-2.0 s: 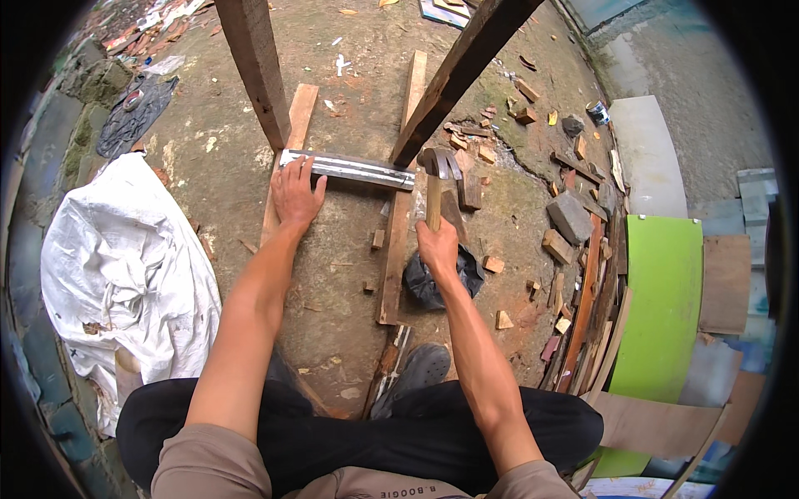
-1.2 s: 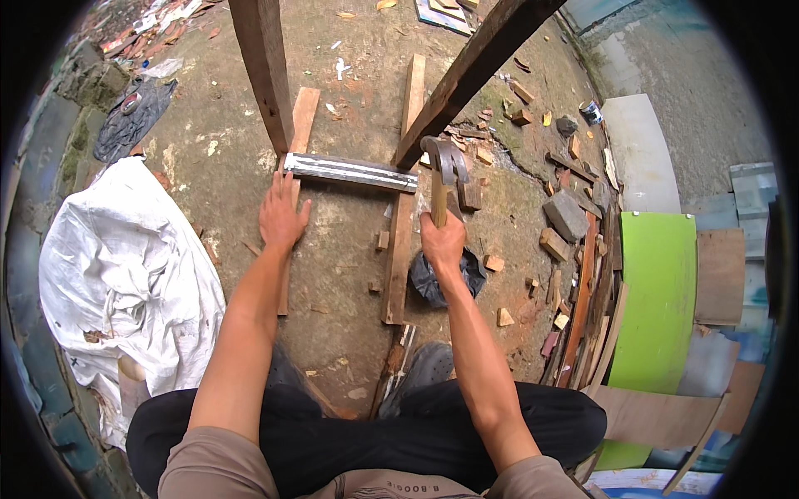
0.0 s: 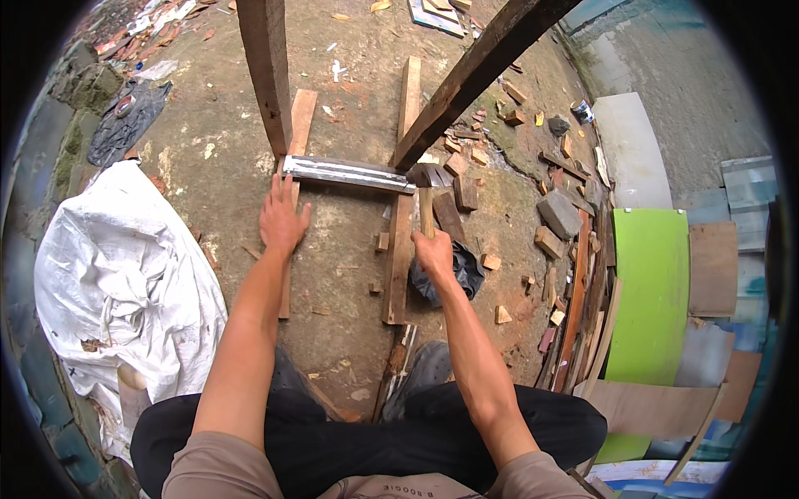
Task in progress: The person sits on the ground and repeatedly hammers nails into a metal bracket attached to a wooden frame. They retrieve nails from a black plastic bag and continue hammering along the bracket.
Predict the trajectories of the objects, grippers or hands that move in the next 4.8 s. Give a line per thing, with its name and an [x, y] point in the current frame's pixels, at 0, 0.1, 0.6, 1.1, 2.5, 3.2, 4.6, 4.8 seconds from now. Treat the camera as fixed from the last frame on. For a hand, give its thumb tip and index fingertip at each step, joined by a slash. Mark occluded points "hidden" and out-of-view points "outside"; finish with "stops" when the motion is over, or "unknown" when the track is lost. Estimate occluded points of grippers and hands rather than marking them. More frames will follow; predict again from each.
claw hammer with wooden handle: [426, 200] [429, 192] [433, 193] [464, 157] [427, 199] [450, 197] [417, 198] [496, 145]
right hand: [416, 231]/[419, 240] [419, 226]/[421, 238] [419, 227]/[419, 239] [439, 196]/[441, 210] [418, 233]/[419, 238] [425, 215]/[426, 227] [410, 231]/[414, 231] [450, 169]/[452, 186]

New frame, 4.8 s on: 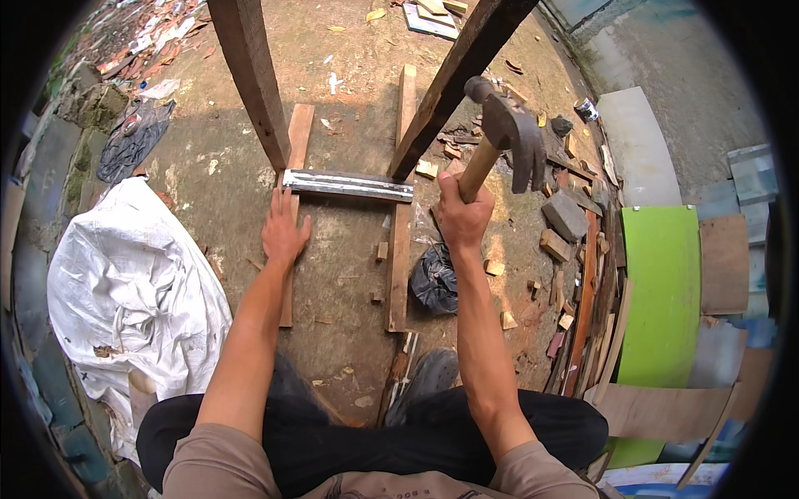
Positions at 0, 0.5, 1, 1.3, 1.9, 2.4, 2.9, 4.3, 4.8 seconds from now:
claw hammer with wooden handle: [488, 150] [428, 215] [441, 197] [444, 192] [433, 208] [520, 267] [517, 280] [514, 289] [511, 289]
right hand: [443, 177]/[446, 194] [417, 246]/[421, 250] [425, 230]/[428, 230] [421, 220]/[422, 224] [449, 244]/[450, 240] [557, 293]/[558, 288] [558, 302]/[559, 299] [553, 307]/[552, 306] [552, 307]/[550, 305]

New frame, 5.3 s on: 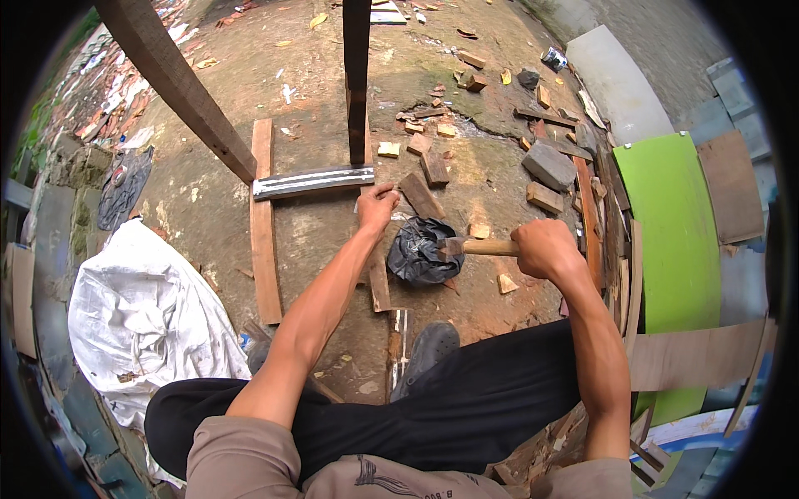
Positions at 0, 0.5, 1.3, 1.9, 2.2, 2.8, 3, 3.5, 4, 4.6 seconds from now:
claw hammer with wooden handle: [478, 247] [467, 246] [469, 248] [466, 245] [462, 228] [444, 141] [415, 142] [401, 162] [388, 173] [385, 176]
small metal nail: [391, 191] [355, 179] [363, 167] [365, 168] stops
left hand: [396, 192]/[393, 186] [360, 176]/[355, 178] [366, 166]/[359, 165] [369, 167]/[363, 166] stops
right hand: [530, 251]/[527, 251] [517, 251]/[517, 250] [518, 252]/[518, 251] [514, 250]/[514, 248] [501, 248]/[505, 240] [439, 187]/[457, 195] [399, 181]/[412, 193] [386, 190]/[394, 205] [380, 196]/[392, 210] [378, 198]/[391, 208]

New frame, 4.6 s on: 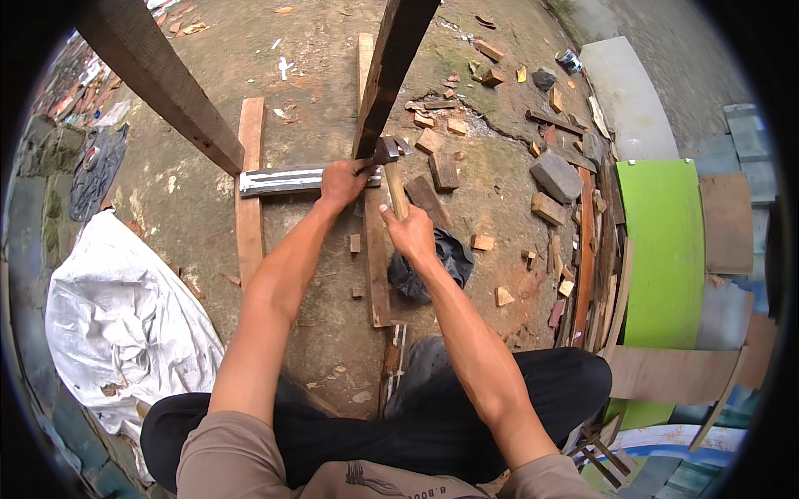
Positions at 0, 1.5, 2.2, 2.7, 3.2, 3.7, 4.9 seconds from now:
claw hammer with wooden handle: [393, 178] [401, 182] [427, 163] [396, 179] [405, 177] [402, 174] [431, 151]
left hand: [374, 167]/[371, 161] [339, 174]/[333, 164] [278, 226]/[245, 207] stops
right hand: [384, 204]/[395, 214] [391, 215]/[396, 217] [401, 194]/[405, 203] [396, 214]/[402, 215] [399, 207]/[404, 215] [397, 208]/[404, 211] [407, 186]/[414, 199]

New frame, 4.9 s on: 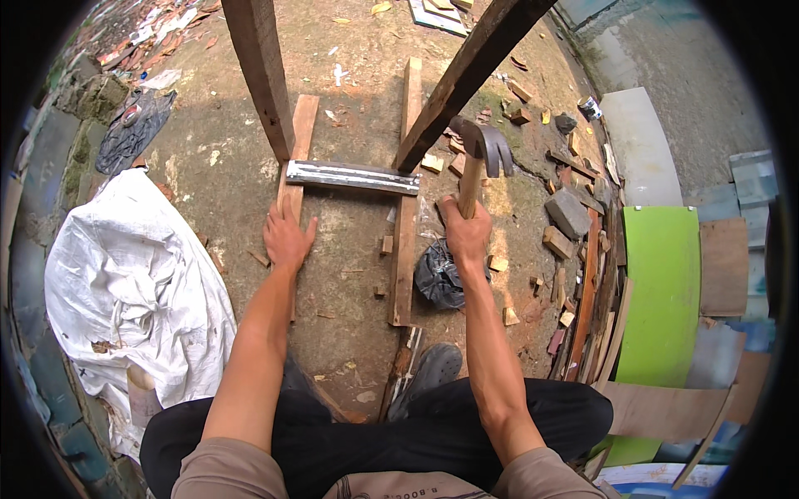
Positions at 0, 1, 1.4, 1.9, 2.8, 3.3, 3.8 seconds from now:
claw hammer with wooden handle: [473, 170] [433, 197] [495, 185] [440, 195] [434, 204] [465, 178] [426, 205]
right hand: [449, 197]/[452, 210] [425, 227]/[431, 233] [452, 189]/[452, 204] [427, 226]/[432, 233] [425, 235]/[429, 240] [443, 205]/[445, 215] [423, 237]/[428, 242]

